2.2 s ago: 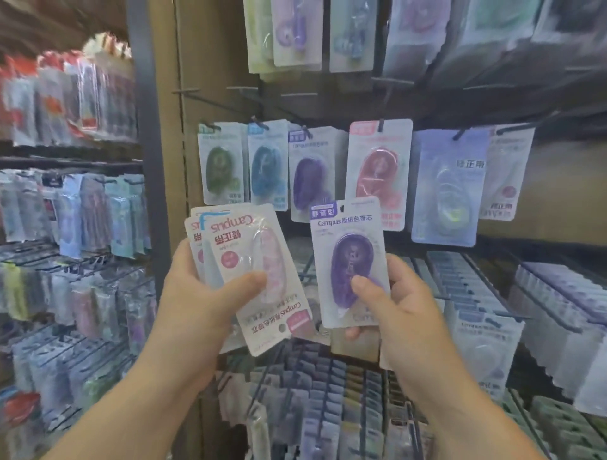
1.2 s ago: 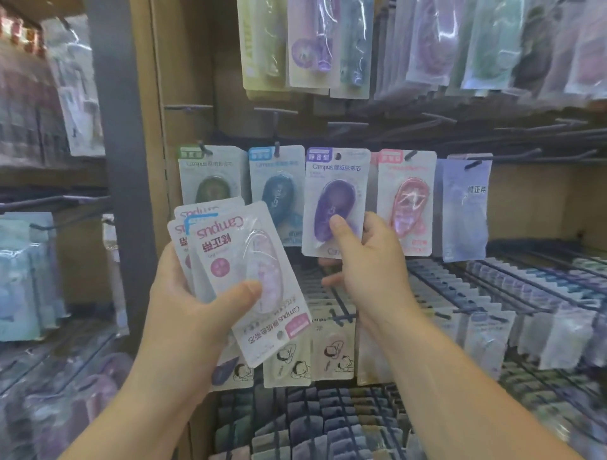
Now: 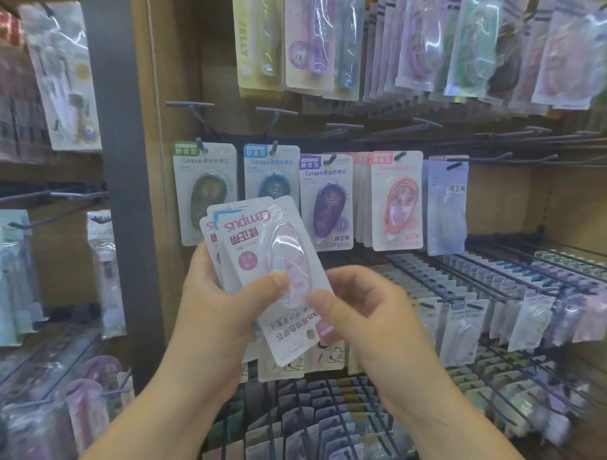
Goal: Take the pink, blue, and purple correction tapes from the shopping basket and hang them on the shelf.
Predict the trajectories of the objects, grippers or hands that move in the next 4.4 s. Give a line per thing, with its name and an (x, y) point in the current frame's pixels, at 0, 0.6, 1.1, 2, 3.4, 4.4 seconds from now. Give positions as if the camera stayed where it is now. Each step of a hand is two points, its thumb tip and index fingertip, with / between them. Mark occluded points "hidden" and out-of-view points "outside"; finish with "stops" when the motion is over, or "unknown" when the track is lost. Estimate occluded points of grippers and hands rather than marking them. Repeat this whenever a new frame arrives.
pale pink correction tape on white card: (280, 277) (372, 280) (525, 250) (587, 255) (473, 193) (470, 190)
blue correction tape blister card: (224, 251) (317, 270) (435, 275) (481, 270) (459, 265) (422, 281)
pale pink correction tape on white card: (214, 242) (297, 251) (406, 241) (467, 237) (449, 229) (401, 257)
pale pink correction tape on white card: (208, 242) hidden hidden hidden hidden (394, 253)
left hand: (284, 293)/(258, 230) (373, 296)/(325, 245) (483, 286)/(426, 235) (503, 272)/(489, 232) (486, 274)/(461, 228) (472, 292)/(406, 241)
right hand: (309, 294)/(309, 284) (380, 295)/(364, 293) (544, 270)/(502, 259) (586, 255)/(597, 204) (471, 173)/(469, 188) (455, 307)/(424, 278)

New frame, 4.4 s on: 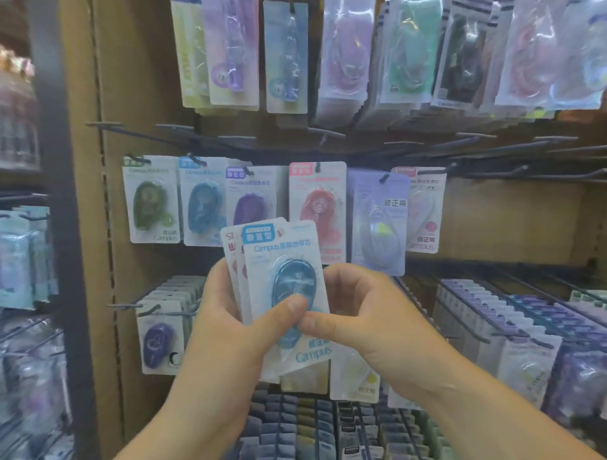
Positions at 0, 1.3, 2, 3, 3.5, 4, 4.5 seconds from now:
blue correction tape blister card: (288, 296) (200, 205) stops
pale pink correction tape on white card: (241, 266) (61, 270) (84, 265) (419, 309) (518, 309) (533, 246) (503, 232)
pale pink correction tape on white card: (230, 261) (8, 234) (32, 234) (393, 287) (497, 281) (494, 254) (459, 246)
left hand: (306, 312)/(274, 252) (45, 261)/(68, 230) (61, 262)/(89, 225) (427, 322)/(415, 293) (541, 318)/(525, 286) (528, 267)/(511, 230) (471, 267)/(464, 231)
right hand: (298, 327)/(299, 294) (192, 207)/(204, 200) (184, 225)/(194, 225) (439, 341)/(418, 257) (527, 327)/(526, 234) (550, 262)/(546, 255) (517, 240)/(515, 229)

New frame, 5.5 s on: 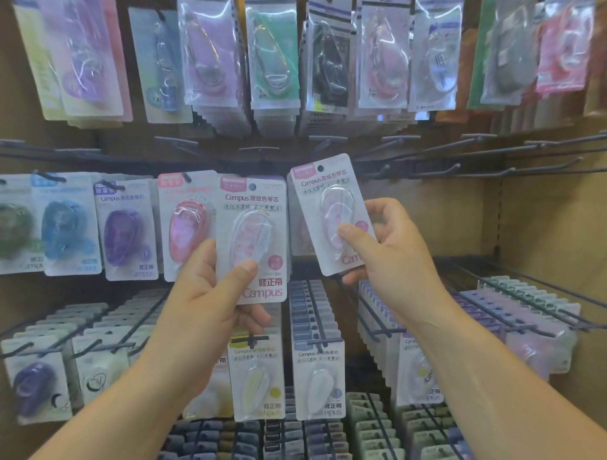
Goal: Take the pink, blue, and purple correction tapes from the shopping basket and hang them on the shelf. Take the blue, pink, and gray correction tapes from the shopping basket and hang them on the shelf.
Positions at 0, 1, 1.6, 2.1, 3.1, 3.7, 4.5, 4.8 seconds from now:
pale pink correction tape on white card: (334, 214) (352, 230) hidden hidden hidden hidden hidden hidden
pale pink correction tape on white card: (251, 239) (323, 212) (327, 216) (315, 215) hidden hidden hidden hidden
left hand: (249, 261)/(258, 248) (313, 222)/(321, 219) (324, 234)/(337, 252) (328, 255)/(322, 259) outside outside outside outside
right hand: (343, 219)/(356, 204) (343, 232)/(341, 243) (344, 236)/(335, 246) (381, 251)/(364, 242) outside outside outside outside

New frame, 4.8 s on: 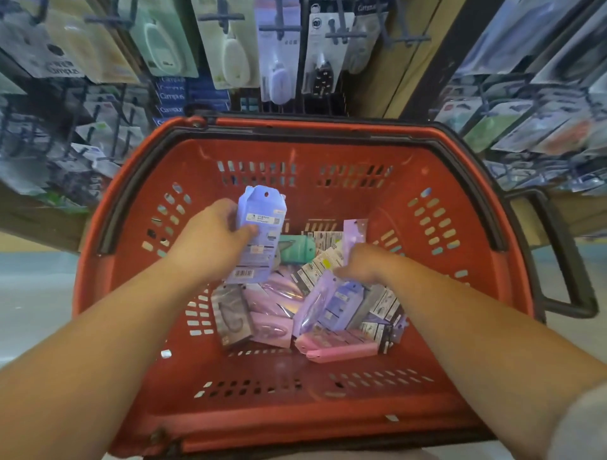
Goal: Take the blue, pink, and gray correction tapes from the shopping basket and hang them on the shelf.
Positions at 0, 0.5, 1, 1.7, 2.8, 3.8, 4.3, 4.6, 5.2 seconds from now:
periwinkle blue correction tape box: (256, 235) (261, 226) (272, 230) (212, 222) (184, 188) (28, 206) (29, 208) (24, 202) (158, 157)
periwinkle blue correction tape box: (341, 305) (323, 253) (291, 234) (245, 232) (193, 194) (39, 203) (39, 206) (34, 199) (174, 160)
pink correction tape box: (337, 345) (337, 345) (337, 345) (325, 342) (236, 197) (99, 208) (96, 210) (93, 212) (210, 199)
gray correction tape box: (245, 265) (245, 265) (245, 265) (245, 265) (245, 265) (236, 263) (230, 299) (230, 294) (311, 235)
gray correction tape box: (232, 316) (232, 316) (232, 316) (232, 316) (232, 316) (232, 316) (224, 325) (233, 323) (277, 240)
left hand: (253, 223)/(246, 224) (258, 215)/(255, 211) (313, 237)/(288, 216) (236, 228)/(224, 204) (241, 183)/(224, 162) (103, 206)/(60, 176) (111, 208)/(53, 173) (101, 208)/(54, 173) (232, 205)/(172, 142)
right hand: (333, 267)/(358, 280) (320, 237)/(321, 223) (290, 195)/(294, 219) (311, 352)/(325, 335) (248, 197)/(235, 184) (239, 265)/(252, 266) (233, 313)/(228, 307) (231, 300)/(233, 296) (323, 229)/(301, 175)

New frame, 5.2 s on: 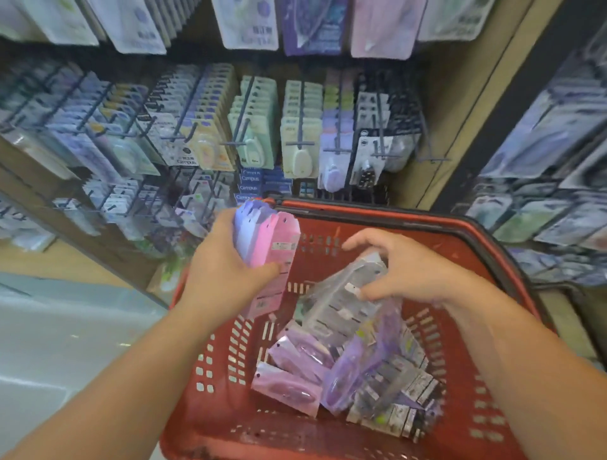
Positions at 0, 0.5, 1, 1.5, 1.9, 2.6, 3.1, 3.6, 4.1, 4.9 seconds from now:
periwinkle blue correction tape box: (243, 228) (305, 229) (275, 201) (127, 153) outside outside outside outside outside outside
periwinkle blue correction tape box: (253, 230) (316, 230) (288, 202) (141, 152) outside hidden hidden hidden hidden hidden
pink correction tape box: (274, 261) (344, 264) (323, 240) (172, 188) (19, 62) outside outside outside outside outside
gray correction tape box: (346, 299) (402, 260) (402, 260) (192, 195) (49, 90) outside outside hidden outside outside
gray correction tape box: (318, 299) (373, 258) (367, 261) (178, 163) (1, 24) outside outside outside outside outside
left hand: (288, 266)/(255, 219) (347, 255)/(323, 233) (335, 225)/(302, 199) (175, 162)/(175, 151) (2, 39)/(95, 54) outside unknown
right hand: (357, 295)/(342, 249) (394, 222)/(418, 200) (387, 220)/(403, 186) (207, 136)/(224, 146) (79, 4)/(126, 35) outside unknown

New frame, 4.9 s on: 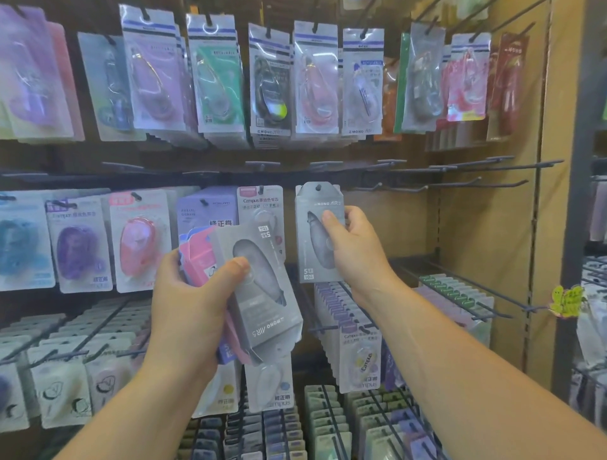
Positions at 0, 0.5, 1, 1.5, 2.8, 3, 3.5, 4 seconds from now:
periwinkle blue correction tape box: (225, 351) (206, 354) (252, 349) hidden (195, 285) (192, 285) (253, 363) (276, 293)
pink correction tape box: (202, 270) (181, 269) (221, 266) (269, 268) (236, 283) (232, 282) (252, 291) (330, 275)
gray correction tape box: (320, 232) (305, 223) (292, 226) (292, 226) (292, 226) hidden hidden hidden
gray correction tape box: (258, 289) (238, 291) (274, 287) (320, 258) (318, 234) (311, 227) (308, 207) (308, 207)
left hand: (240, 267)/(216, 248) (217, 269)/(204, 254) (260, 259)/(244, 251) (299, 271)/(277, 245) (246, 285)/(221, 251) (258, 290)/(222, 252) (254, 296)/(246, 264) (297, 278)/(290, 252)
right hand: (328, 208)/(327, 209) (308, 208)/(314, 215) (278, 299)/(286, 292) (330, 262)/(325, 255) (323, 195)/(320, 190) (313, 193)/(322, 189) (280, 262)/(276, 267) (337, 283)/(327, 279)

